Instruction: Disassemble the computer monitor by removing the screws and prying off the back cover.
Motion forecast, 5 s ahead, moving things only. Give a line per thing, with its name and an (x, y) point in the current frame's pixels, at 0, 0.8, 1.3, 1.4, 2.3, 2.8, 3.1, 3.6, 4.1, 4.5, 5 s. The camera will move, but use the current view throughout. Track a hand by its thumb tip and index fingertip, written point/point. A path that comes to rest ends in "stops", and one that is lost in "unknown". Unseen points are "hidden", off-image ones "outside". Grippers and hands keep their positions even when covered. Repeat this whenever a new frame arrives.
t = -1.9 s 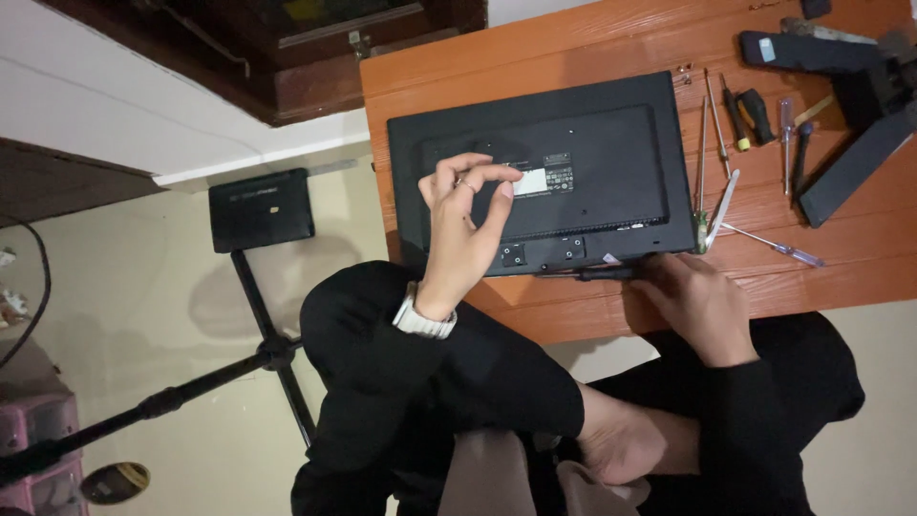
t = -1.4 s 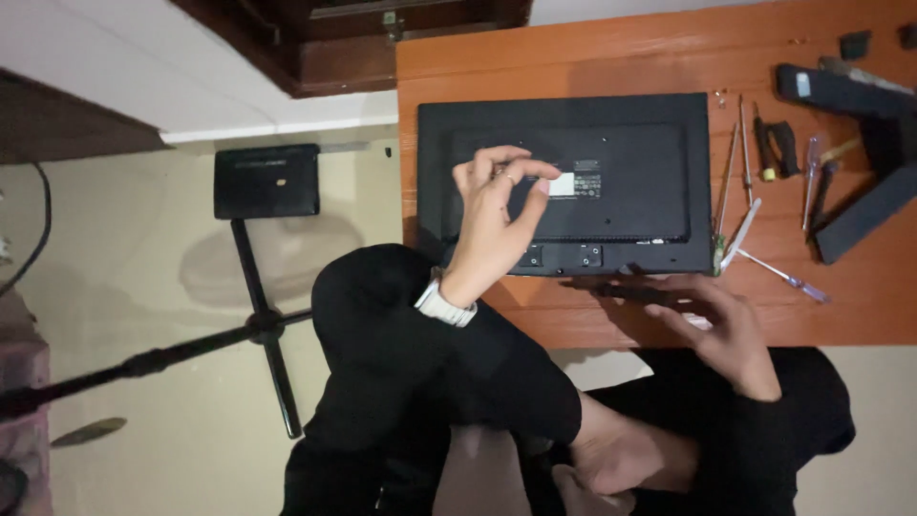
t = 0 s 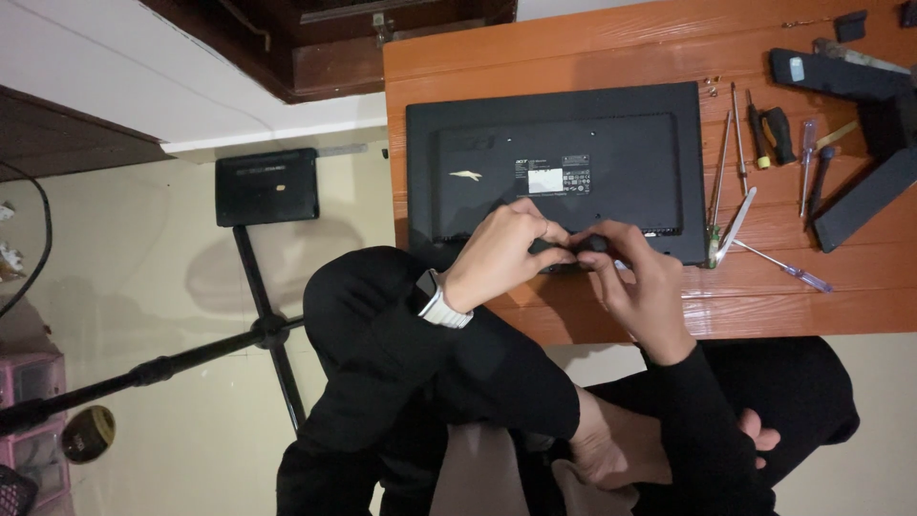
black-handled screwdriver: (593, 248) (572, 260) (570, 265) (569, 265) (578, 266) (580, 265) (582, 269) (582, 270) (580, 272) (580, 268) (583, 262)
left hand: (565, 259)/(570, 248) (563, 272)/(572, 230) (562, 279)/(575, 231) (561, 282)/(579, 233) (568, 285)/(585, 242) (577, 286)/(576, 256) (571, 289)/(588, 248) (566, 289)/(603, 231) (585, 299)/(602, 223) (583, 287)/(606, 238) (597, 269)/(593, 231)
right hand: (579, 248)/(586, 230) (559, 271)/(567, 247) (555, 284)/(561, 246) (572, 280)/(561, 253) (584, 280)/(574, 258) (579, 278)/(586, 257) (589, 283)/(574, 263) (581, 288)/(585, 267) (581, 285)/(578, 265) (586, 280)/(588, 263) (561, 305)/(594, 269)

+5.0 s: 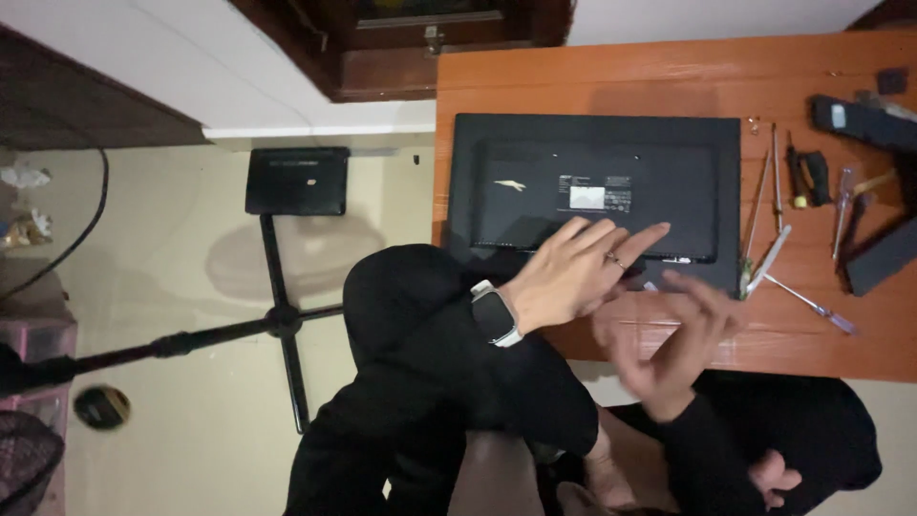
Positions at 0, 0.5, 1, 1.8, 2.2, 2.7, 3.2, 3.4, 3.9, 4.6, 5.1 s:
black-handled screwdriver: (625, 278) (619, 276) (614, 274) (603, 279) (608, 278) (608, 279) (614, 279) (610, 276) (615, 280) (609, 281) (605, 282)
left hand: (638, 287)/(638, 249) (639, 255)/(660, 223) (603, 279)/(647, 214) (598, 297)/(642, 231) (612, 303)/(638, 238) (600, 295)/(645, 234) (603, 292)/(651, 234) (611, 302)/(642, 234) (597, 284)/(646, 245) (609, 307)/(635, 248) (609, 301)/(634, 246)
right hand: (599, 318)/(637, 285) (474, 330)/(510, 304) (636, 295)/(649, 271) (607, 295)/(607, 283) (600, 291)/(612, 278) (610, 296)/(603, 268) (612, 290)/(610, 270) (605, 290)/(609, 267) (597, 295)/(614, 267) (609, 286)/(600, 275) (597, 293)/(601, 275)

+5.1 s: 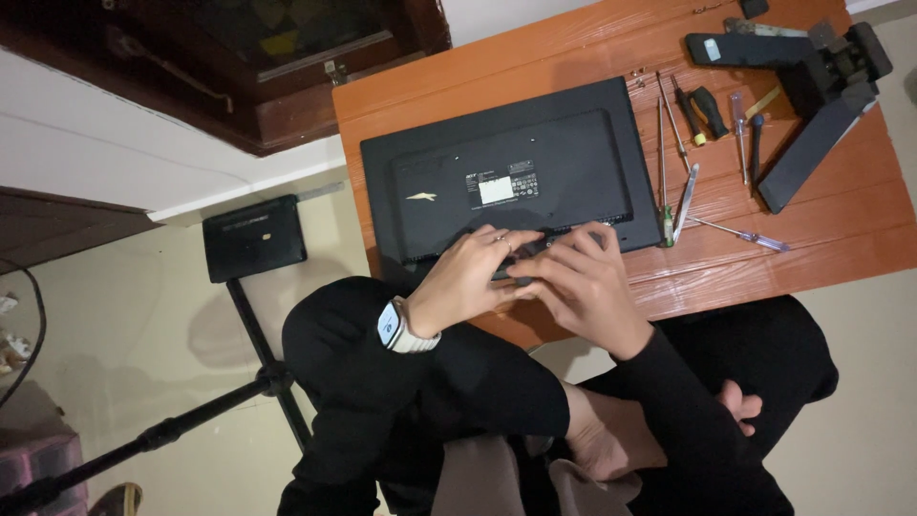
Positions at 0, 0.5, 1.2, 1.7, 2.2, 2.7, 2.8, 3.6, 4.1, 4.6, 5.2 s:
left hand: (532, 293)/(541, 234) (478, 274)/(526, 221) (469, 199)/(476, 175) (470, 200)/(479, 181) (471, 199)/(483, 182) (470, 199)/(482, 182) (470, 199)/(482, 183) stops
right hand: (515, 289)/(513, 272) (526, 278)/(520, 266) (519, 287)/(529, 269) (533, 291)/(513, 272) (521, 288)/(516, 272) (524, 294)/(534, 272) (516, 291)/(522, 267) (535, 289)/(509, 271) (519, 285)/(510, 277) (518, 291)/(529, 274) (539, 270)/(516, 254)

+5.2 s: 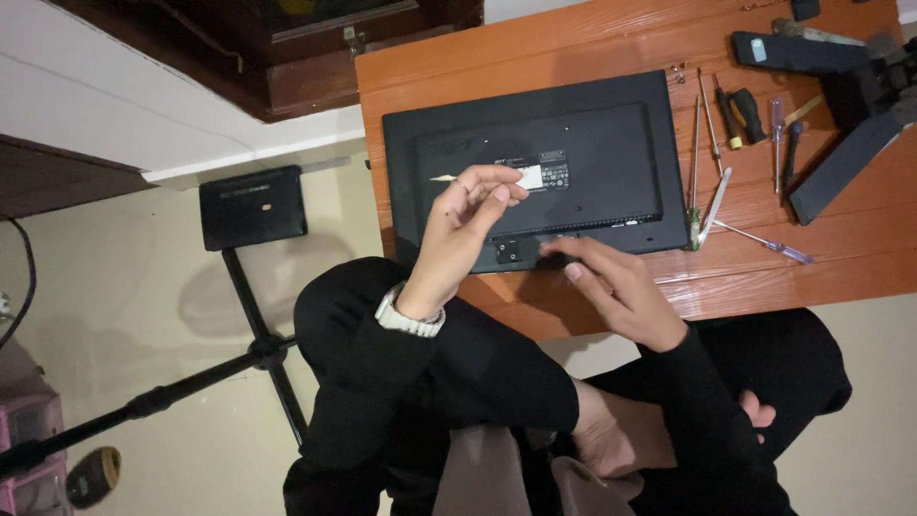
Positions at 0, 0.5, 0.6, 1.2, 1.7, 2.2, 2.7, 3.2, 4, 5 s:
black computer monitor: (534, 176) (534, 176) (534, 176) (534, 176) (534, 176) (534, 176) (542, 169) (515, 178) (548, 129) (498, 121)
black-handled screwdriver: (556, 261) (557, 266) (552, 267) (542, 261) (548, 283) (745, 252) (677, 220) (629, 221) (673, 200) (665, 195)
left hand: (507, 188)/(523, 175) (510, 188)/(525, 176) (510, 187)/(526, 175) (509, 189)/(524, 175) (515, 187)/(530, 172) (517, 182)/(528, 168) (523, 177)/(534, 164) (550, 233)/(577, 160) (596, 160)/(572, 104) (446, 73)/(411, 58)
right hand: (568, 264)/(545, 246) (552, 271)/(544, 254) (544, 274)/(541, 257) (528, 272)/(537, 254) (542, 286)/(540, 266) (782, 198)/(752, 213) (649, 223)/(673, 208) (616, 226)/(633, 219) (662, 194)/(679, 158) (654, 180)/(688, 149)

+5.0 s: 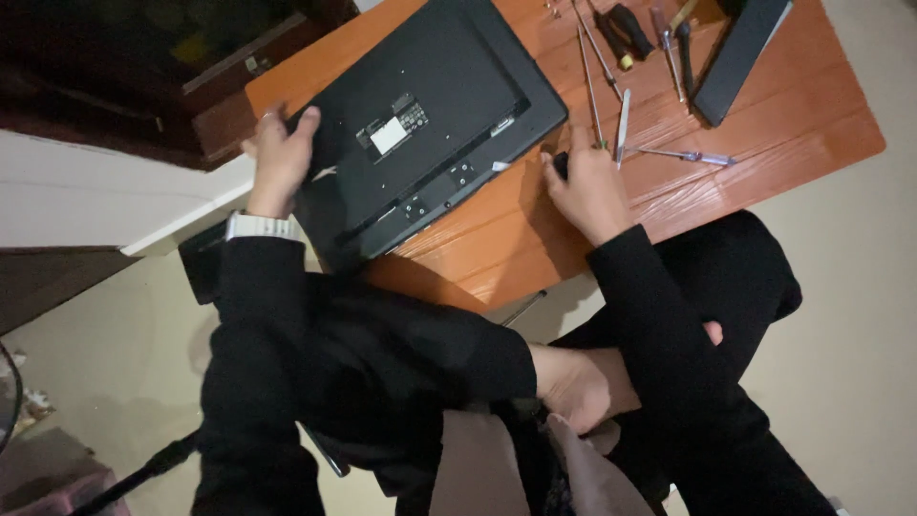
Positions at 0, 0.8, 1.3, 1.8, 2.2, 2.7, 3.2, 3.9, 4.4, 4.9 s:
black computer monitor: (401, 132) (408, 149) (426, 143) (429, 144) (432, 145) (430, 143) (430, 147) (437, 148) (441, 148) (419, 155)
black-handled screwdriver: (562, 166) (563, 182) (485, 269) (467, 263) (469, 264) (458, 265) (458, 266) (438, 275) (427, 285) (420, 286)
left hand: (313, 109)/(283, 102) (281, 143)/(271, 155) (267, 142)/(270, 146) (271, 145)/(278, 150) (276, 145)/(273, 146) (276, 141)/(272, 146) (281, 142)/(273, 147) (286, 143)/(279, 151) (285, 142)/(254, 142) (289, 135)/(256, 144)
right hand: (545, 155)/(571, 114) (516, 182)/(560, 129) (433, 267)/(455, 265) (413, 258)/(436, 257) (416, 259)/(449, 257) (403, 267)/(443, 270) (401, 265)/(444, 269) (380, 284)/(421, 277) (373, 289)/(405, 283) (373, 291)/(405, 289)

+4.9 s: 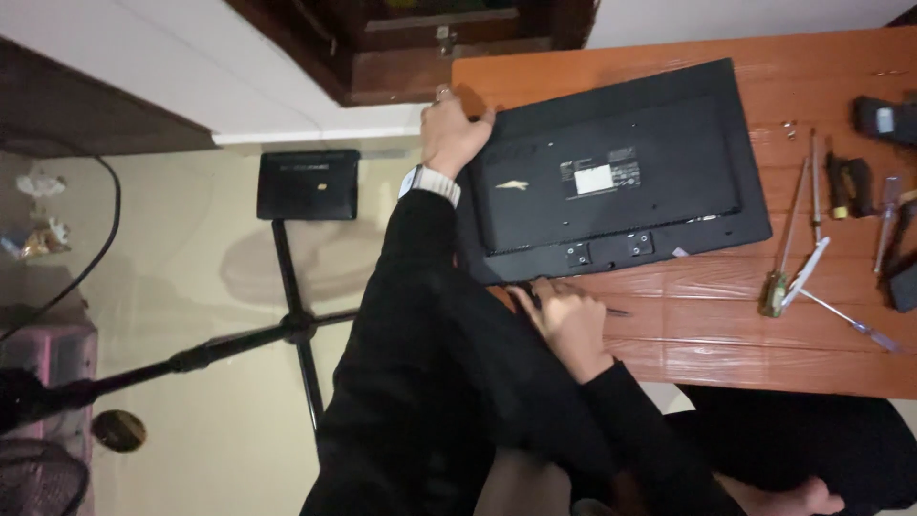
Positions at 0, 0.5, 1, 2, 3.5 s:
black computer monitor: (603, 176) (635, 196) (635, 202) (603, 186) (570, 202)
black-handled screwdriver: (562, 302) (573, 316) (620, 323) (740, 275) (728, 292)
left hand: (494, 102)/(449, 94) (513, 104)/(494, 98) (525, 125)/(505, 118) (497, 113)/(456, 100) (478, 97)/(454, 92)
right hand: (513, 286)/(542, 297) (529, 300)/(555, 306) (581, 307)/(602, 314) (730, 269)/(756, 237) (720, 273)/(722, 265)

